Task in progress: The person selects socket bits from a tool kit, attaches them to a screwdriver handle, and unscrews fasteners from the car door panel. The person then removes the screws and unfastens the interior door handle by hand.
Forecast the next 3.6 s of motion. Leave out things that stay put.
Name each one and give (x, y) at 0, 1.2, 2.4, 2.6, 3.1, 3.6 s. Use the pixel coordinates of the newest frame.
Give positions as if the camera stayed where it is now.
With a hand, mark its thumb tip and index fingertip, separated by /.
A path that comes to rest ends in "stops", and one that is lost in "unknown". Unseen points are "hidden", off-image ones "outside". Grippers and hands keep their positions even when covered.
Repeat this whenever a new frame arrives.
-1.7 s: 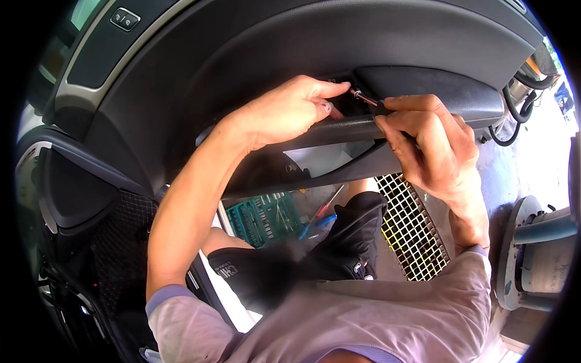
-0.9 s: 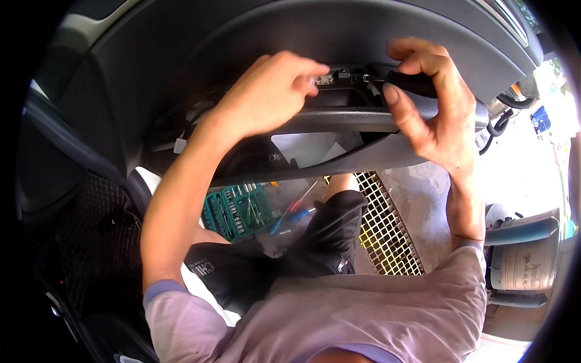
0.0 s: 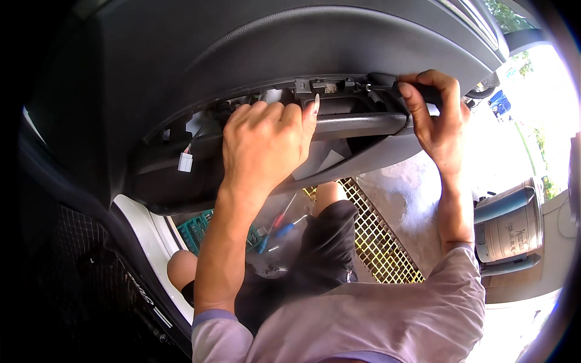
black-handled socket screwdriver: (413, 92) (396, 85) (387, 89) (392, 91) (394, 91) (384, 88)
left hand: (311, 106)/(288, 128) (325, 110)/(301, 129) (325, 112)/(305, 122) (322, 114)/(303, 124) (323, 114)/(304, 122) (323, 114)/(306, 121)
right hand: (405, 90)/(418, 77) (410, 94)/(420, 78) (391, 85)/(413, 91) (394, 91)/(407, 97) (392, 100)/(401, 85) (387, 87)/(397, 80)

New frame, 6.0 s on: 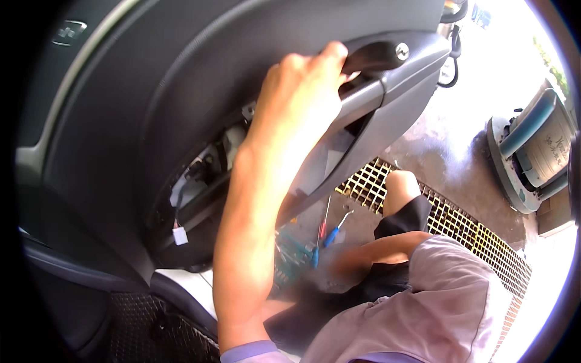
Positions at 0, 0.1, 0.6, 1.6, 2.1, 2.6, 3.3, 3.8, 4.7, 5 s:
black-handled socket screwdriver: (365, 58) (350, 67) (355, 59) (357, 76) (342, 68) (316, 76) (340, 79) (343, 73) (325, 68) (329, 71)
ratchet wrench with black grip: hidden hidden (438, 77) (401, 77) (384, 55) (348, 66) (387, 33) (414, 13) outside (394, 0)
left hand: (334, 69)/(326, 64) (328, 72)/(323, 67) (334, 69)/(323, 62) (324, 79)/(326, 72) (320, 75)/(318, 70) (315, 77)/(312, 70) (333, 75)/(327, 72) (330, 75)/(325, 69) (319, 76)/(316, 71) (320, 77)/(318, 70)
right hand: (338, 273)/(332, 272) (338, 263)/(332, 260) (441, 40)/(414, 76) (403, 80)/(419, 68) (389, 70)/(380, 51) (358, 82)/(374, 56) (359, 85)/(374, 42) (367, 94)/(385, 54) (348, 77)/(370, 38) (363, 84)/(373, 47)

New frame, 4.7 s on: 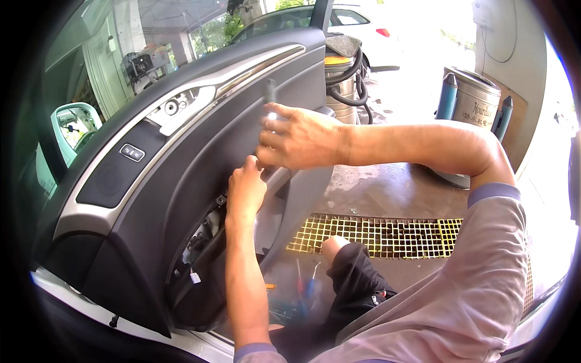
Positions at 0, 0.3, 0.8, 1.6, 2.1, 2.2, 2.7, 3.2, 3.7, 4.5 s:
black-handled socket screwdriver: (260, 164) (262, 166) (266, 164) (278, 150) (280, 147) (283, 146) (284, 146) (279, 148) (280, 145) (279, 134)
ratchet wrench with black grip: (271, 113) (280, 118) (276, 157) (317, 172) (310, 169) (314, 167) (315, 169) (281, 148) (281, 147) (274, 131)
left hand: (257, 171)/(254, 167) (258, 171)/(256, 166) (259, 172)/(256, 165) (273, 159)/(263, 158) (271, 162)/(265, 154) (272, 162)/(267, 155) (272, 160)/(266, 155) (274, 160)/(266, 158) (270, 160)/(265, 155) (272, 153)/(265, 150)
right hand: (267, 170)/(273, 145) (276, 171)/(275, 150) (283, 171)/(292, 155) (272, 166)/(281, 148) (285, 153)/(304, 147) (283, 156)/(300, 148) (283, 153)/(294, 141) (282, 151)/(283, 140) (279, 153)/(273, 135) (279, 142)/(269, 128)

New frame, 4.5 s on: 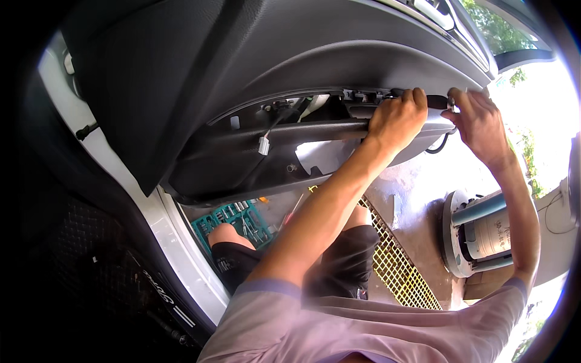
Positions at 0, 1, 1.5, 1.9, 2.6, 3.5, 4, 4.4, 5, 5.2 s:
black-handled socket screwdriver: (434, 102) (427, 100) (416, 100) (417, 101) (403, 100) (395, 93) (391, 86) (395, 91) (402, 99) (404, 100)
ratchet wrench with black grip: (453, 103) (467, 82) (452, 100) (446, 149) (460, 87) (430, 105) (448, 91) (461, 80) (427, 107) (433, 109)
left hand: (413, 107)/(410, 99) (409, 109)/(406, 97) (411, 104)/(401, 99) (414, 108)/(405, 98) (404, 109)/(399, 98) (405, 98)/(395, 89) (399, 98)/(393, 88) (408, 99)/(399, 87) (404, 106)/(397, 97) (407, 106)/(399, 97)
right hand: (446, 112)/(454, 98) (446, 109)/(450, 89) (450, 112)/(445, 96) (441, 121)/(454, 131) (438, 122)/(444, 110) (429, 108)/(437, 100) (421, 108)/(431, 103) (431, 113)/(441, 100) (429, 122)/(438, 114) (434, 120)/(442, 111)

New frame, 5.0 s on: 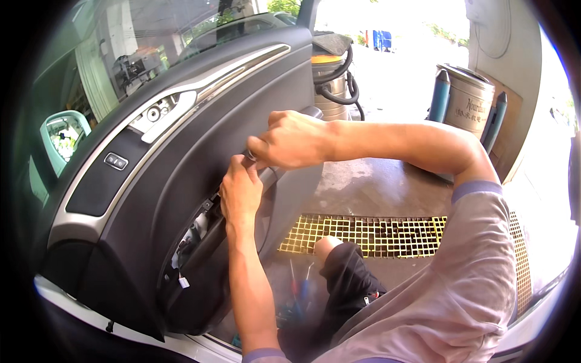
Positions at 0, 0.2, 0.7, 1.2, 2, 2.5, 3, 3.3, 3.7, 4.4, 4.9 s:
black-handled socket screwdriver: (247, 159) (248, 158) (256, 158) (256, 159) (248, 161) (251, 156) (244, 166) (235, 170) (248, 221) (276, 304) (279, 295)
ratchet wrench with black grip: (253, 153) (255, 152) (265, 150) (262, 152) (249, 113) (258, 151) (255, 160) (249, 158) (243, 155) (274, 258) (285, 289)
left hand: (251, 162)/(244, 160) (253, 161)/(244, 159) (256, 164)/(247, 163) (256, 167)/(248, 163) (252, 168)/(243, 163) (252, 164)/(244, 159) (243, 171)/(241, 170) (234, 176)/(230, 174) (226, 173)/(222, 172) (242, 315)/(245, 313) (232, 321)/(223, 317)
right hand: (267, 160)/(267, 147) (264, 157)/(263, 144) (268, 162)/(275, 141) (269, 157)/(258, 145) (264, 154)/(247, 144) (266, 156)/(255, 141) (258, 167)/(263, 149) (247, 166)/(255, 150) (246, 159)/(249, 142) (279, 307)/(288, 314) (285, 299)/(288, 296)

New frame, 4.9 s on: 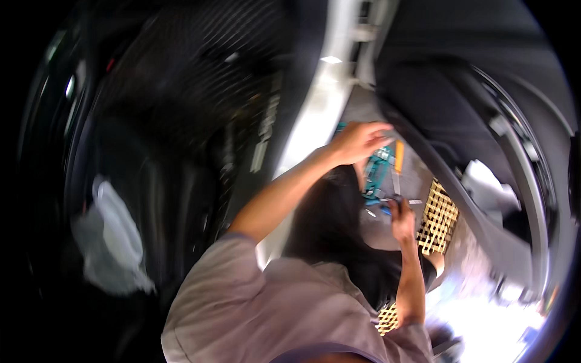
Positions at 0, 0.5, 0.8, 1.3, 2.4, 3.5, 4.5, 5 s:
small round black cap: hidden hidden hidden hidden (210, 93) (210, 78) (326, 77) (351, 90)
left hand: (385, 142)/(388, 130) (369, 139)/(367, 139) (370, 132)/(366, 135) (363, 135)/(362, 135) (371, 127)/(371, 125) (371, 131)/(370, 128) (308, 60)/(325, 62) (332, 78)/(346, 76)
right hand: (392, 199)/(392, 201) (385, 245)/(387, 251) (378, 245)/(380, 250) (382, 116)/(381, 119) (212, 92)/(205, 88) (212, 75)/(205, 76) (322, 85)/(333, 65) (348, 93)/(358, 83)

